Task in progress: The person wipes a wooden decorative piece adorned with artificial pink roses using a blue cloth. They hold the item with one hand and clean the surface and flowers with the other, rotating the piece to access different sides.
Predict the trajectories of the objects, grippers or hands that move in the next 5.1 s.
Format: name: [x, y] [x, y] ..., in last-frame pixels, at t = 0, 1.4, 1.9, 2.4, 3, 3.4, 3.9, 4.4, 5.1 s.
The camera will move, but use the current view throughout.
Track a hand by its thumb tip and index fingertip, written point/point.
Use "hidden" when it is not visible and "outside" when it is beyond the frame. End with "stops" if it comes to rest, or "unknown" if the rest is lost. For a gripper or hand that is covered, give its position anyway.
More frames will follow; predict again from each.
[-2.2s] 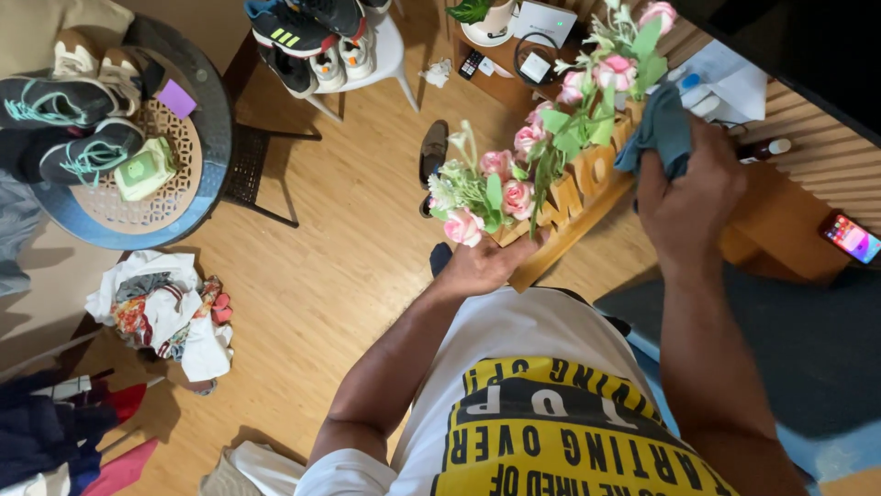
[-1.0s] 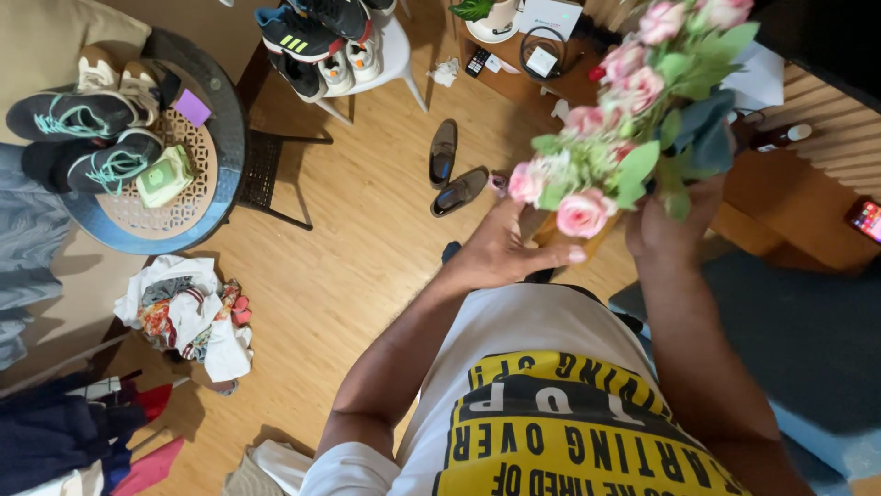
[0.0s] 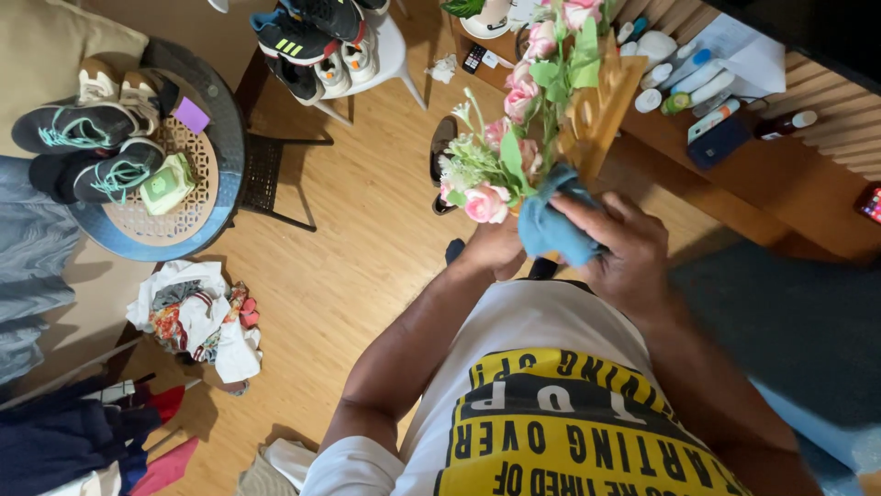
wooden HOME sign with pink roses: [564, 131] [573, 129] [583, 158] [601, 161] [618, 169] [606, 161] [576, 148] [517, 111] [506, 114]
blue cloth: [555, 220] [590, 210] [653, 149] [670, 154] [682, 138] [691, 125] [706, 104] [561, 212] [526, 216]
left hand: [553, 192]/[571, 195] [551, 190]/[562, 185] [562, 234]/[567, 233] [550, 249]/[565, 244] [546, 247]/[573, 247] [510, 247]/[528, 228] [544, 227]/[567, 229] [523, 163]/[545, 152] [484, 157]/[479, 131]
right hand: [571, 226]/[567, 194] [600, 216]/[582, 199] [645, 167]/[661, 116] [665, 120]/[669, 110] [650, 128]/[658, 102] [673, 138]/[662, 110] [710, 125]/[728, 86] [554, 217]/[561, 202] [523, 203]/[535, 183]

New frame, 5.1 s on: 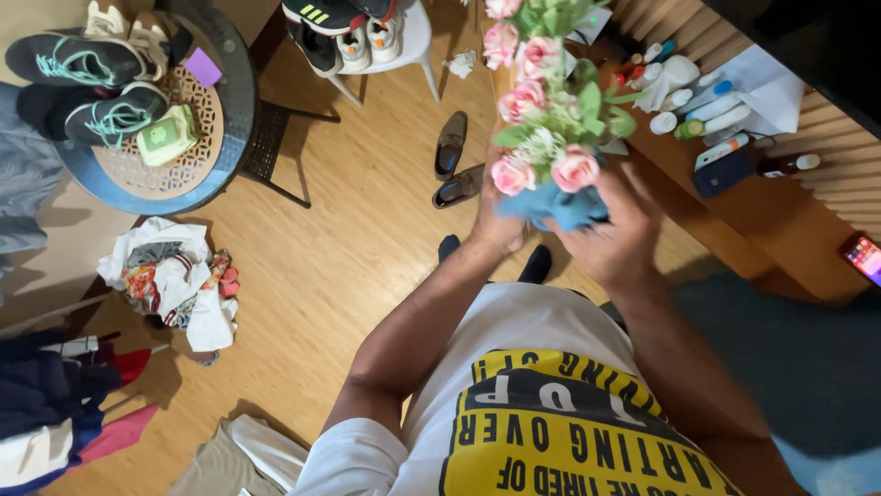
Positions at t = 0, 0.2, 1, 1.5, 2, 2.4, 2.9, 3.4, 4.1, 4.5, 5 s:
wooden HOME sign with pink roses: [544, 103] [539, 98] [555, 123] [545, 119] [532, 121] [544, 132] [549, 131] [559, 133] [531, 132] [555, 162] [566, 158]
blue cloth: [557, 207] [576, 207] [642, 192] [684, 171] [645, 194] [626, 210] [624, 209] [606, 226] [609, 198] [575, 221] [596, 243]
pink rose sprig with green leaves: hidden hidden hidden hidden hidden hidden hidden hidden hidden [518, 234] [520, 200]
pink rose sprig with white blossoms: hidden hidden [703, 135] [708, 66] [690, 85] [712, 128] [713, 114] [678, 191] [512, 244] [533, 293] [533, 293]
left hand: [516, 144]/[512, 118] [518, 132]/[511, 102] [529, 140]/[556, 133] [531, 148]/[532, 130] [518, 147]/[522, 132] [525, 159]/[522, 130] [528, 161]/[524, 134] [537, 143]/[540, 128] [531, 136]/[541, 147] [537, 202]/[540, 186] [541, 189]/[532, 153]
right hand: [556, 193]/[573, 174] [586, 194]/[599, 199] [639, 190]/[645, 182] [680, 174]/[688, 193] [645, 187]/[646, 178] [621, 169]/[623, 176] [622, 165]/[629, 180] [622, 234]/[639, 183] [614, 211]/[623, 187] [559, 237]/[550, 244] [574, 227]/[558, 244]

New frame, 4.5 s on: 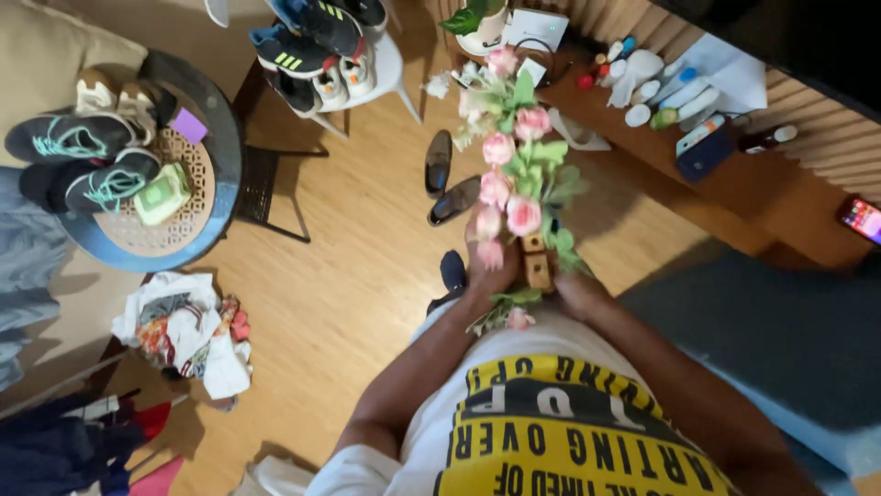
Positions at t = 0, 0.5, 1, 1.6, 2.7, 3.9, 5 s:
blue cloth: [555, 231] [576, 251] [573, 273] [568, 316] [611, 278] [580, 263] [588, 264]
pink rose sprig with green leaves: [496, 254] [491, 221] [477, 224] [479, 223] [622, 216] [576, 223] [565, 221]
left hand: [509, 220]/[509, 205] [509, 208]/[495, 176] [497, 205]/[482, 178] [500, 207]/[488, 183] [506, 204]/[488, 178] [512, 207]/[478, 173] [510, 207]/[499, 179]
right hand: [541, 249]/[535, 257] [551, 238]/[540, 256] [564, 235]/[558, 240] [564, 329]/[544, 276] [600, 248]/[611, 241] [563, 234]/[570, 229] [579, 235]/[582, 215]

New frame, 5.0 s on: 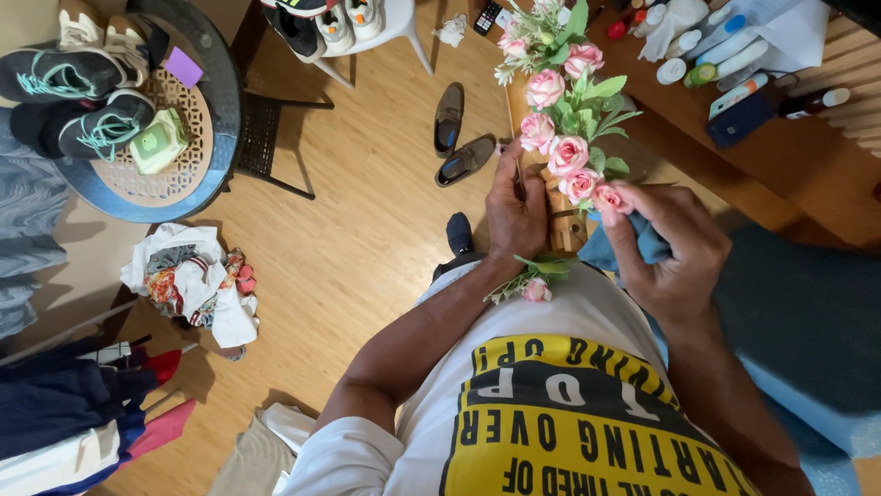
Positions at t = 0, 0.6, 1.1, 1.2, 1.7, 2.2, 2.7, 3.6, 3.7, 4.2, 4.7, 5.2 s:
wooden HOME sign with pink roses: [556, 127] [557, 127] [561, 128] [562, 127] [563, 130] [554, 123] [547, 119] [528, 107] [532, 107] [542, 109] [546, 113] [553, 114]
blue cloth: [617, 242] [612, 243] [617, 227] [616, 225] [616, 232] [636, 236] [607, 302] [631, 261] [632, 260] [618, 247] stops
pink rose sprig with green leaves: [595, 193] [580, 195] [590, 191] [589, 192] [591, 188] [586, 189] [576, 172] [562, 144] [567, 146] [577, 150] [579, 154] [588, 152]
pink rose sprig with white blossoms: [531, 282] [531, 282] [531, 282] [531, 282] [531, 282] [531, 282] [531, 282] [632, 192] [631, 191] [641, 184] [602, 200] [608, 194]
left hand: [529, 171]/[519, 139] [531, 174]/[523, 144] [534, 175]/[525, 142] [534, 174]/[525, 142] [534, 174]/[532, 144] [531, 168]/[535, 139] [529, 168]/[524, 139] [511, 150]/[497, 116] [513, 151]/[502, 116] stops
right hand: [610, 209]/[616, 186] [606, 203]/[596, 191] [554, 224]/[620, 174] [559, 210]/[618, 172] [584, 194]/[604, 181] [583, 249]/[664, 174] [569, 296]/[558, 277] [660, 225]/[670, 200] [663, 221]/[673, 199] [650, 223]/[667, 204] [619, 230]/[641, 210] [585, 228]/[643, 201]

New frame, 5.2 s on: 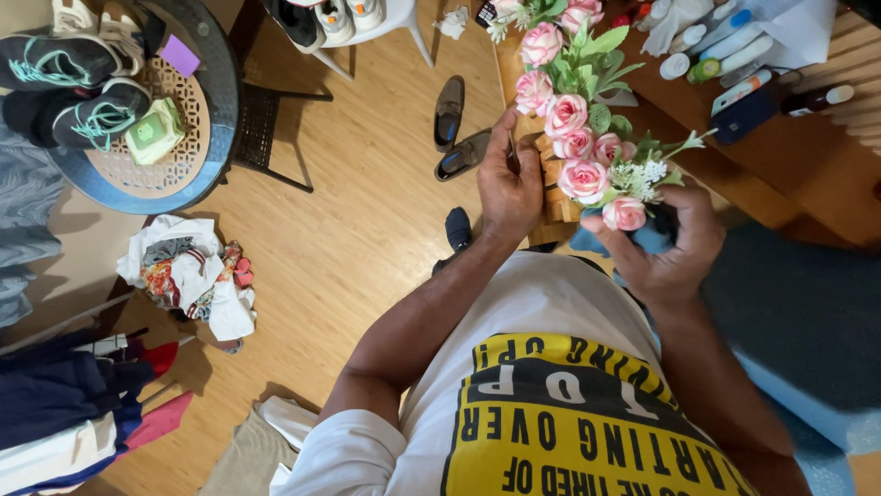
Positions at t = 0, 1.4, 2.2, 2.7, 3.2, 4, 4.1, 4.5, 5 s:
wooden HOME sign with pink roses: [557, 107] [474, 129] [442, 127] [405, 131] [393, 136] [387, 130] stops
blue cloth: [619, 241] [582, 216] [531, 205] [494, 194] [497, 185] [498, 178] [497, 179] [503, 185] [481, 207]
pink rose sprig with green leaves: [592, 146] [513, 160] [485, 161] [450, 159] [442, 154] [441, 144] stops
pink rose sprig with white blossoms: [615, 186] [547, 203] [502, 192] [460, 188] [461, 180] [481, 166] [479, 164] [478, 163] [464, 174]
left hand: [524, 143]/[511, 110] [445, 151]/[423, 131] [432, 142]/[437, 134] [401, 144]/[398, 137] [384, 143]/[379, 134] [381, 148]/[373, 134] stops
right hand: [590, 221]/[648, 194] [544, 203]/[574, 182] [497, 186]/[519, 176] [456, 173]/[490, 180] [460, 172]/[476, 170] [460, 219]/[467, 110] [459, 218]/[462, 113] [476, 201]/[473, 98] [451, 177]/[465, 175]

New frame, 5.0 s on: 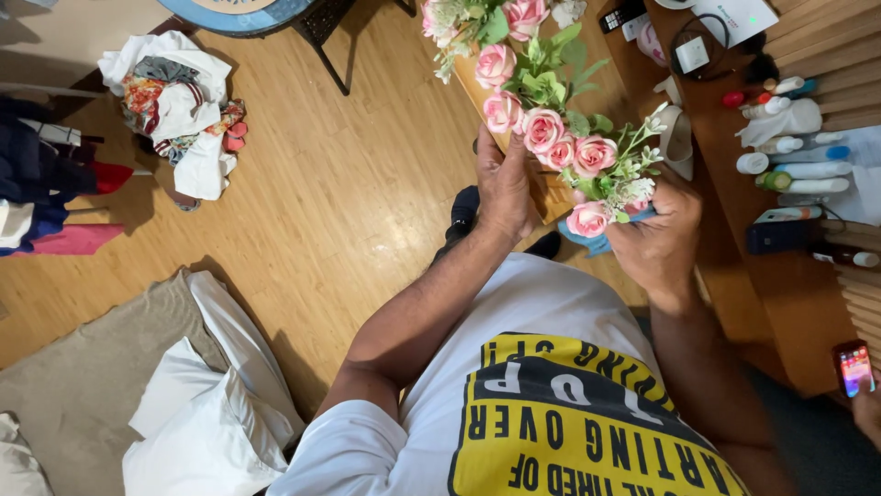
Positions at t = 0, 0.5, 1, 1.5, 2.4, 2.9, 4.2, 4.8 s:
wooden HOME sign with pink roses: [534, 110] [532, 110] [529, 106] [538, 108] [537, 109] [522, 106] [622, 159] [595, 146]
blue cloth: [595, 237] [588, 234] [658, 220] [632, 223] [608, 218] [635, 216] [700, 115] [672, 209]
pink rose sprig with green leaves: [580, 154] [577, 150] [574, 144] [590, 139] [603, 131] [544, 97] [613, 214] [579, 190]
pink rose sprig with white blossoms: [613, 203] [613, 195] [611, 187] [621, 175] [640, 163] [581, 132] [602, 272] [553, 244]
left hand: [522, 118]/[511, 101] [519, 118]/[507, 101] [517, 122]/[506, 102] [530, 125]/[524, 103] [543, 109]/[528, 109] [506, 111]/[535, 121] [596, 167]/[603, 198] [573, 158]/[572, 179]
right hand: [583, 194]/[598, 200] [587, 190]/[598, 191] [599, 230]/[659, 139] [603, 193]/[651, 166] [604, 166]/[620, 201] [635, 206]/[639, 171] [684, 108]/[687, 99] [655, 214]/[673, 188]

